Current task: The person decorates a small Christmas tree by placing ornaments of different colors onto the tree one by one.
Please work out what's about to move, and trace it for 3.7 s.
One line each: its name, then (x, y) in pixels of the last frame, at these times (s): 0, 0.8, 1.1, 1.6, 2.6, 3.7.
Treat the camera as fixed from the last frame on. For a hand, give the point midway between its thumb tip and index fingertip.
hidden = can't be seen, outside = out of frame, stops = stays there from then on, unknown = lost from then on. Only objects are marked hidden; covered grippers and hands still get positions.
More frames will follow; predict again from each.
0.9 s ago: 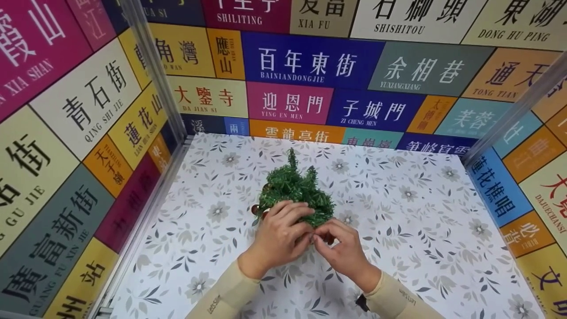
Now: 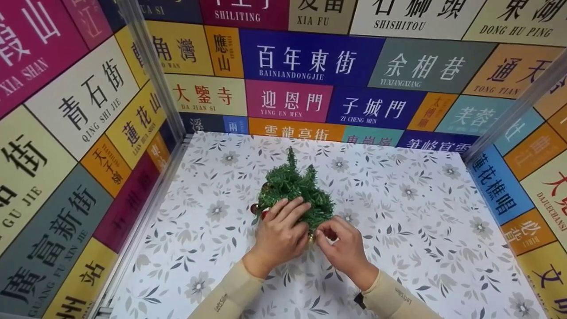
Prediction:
left hand: (309, 224) (311, 219) (309, 217) (309, 217) (309, 217) (284, 193)
right hand: (323, 228) (324, 220) (323, 224) (325, 231) (325, 225) (344, 212)

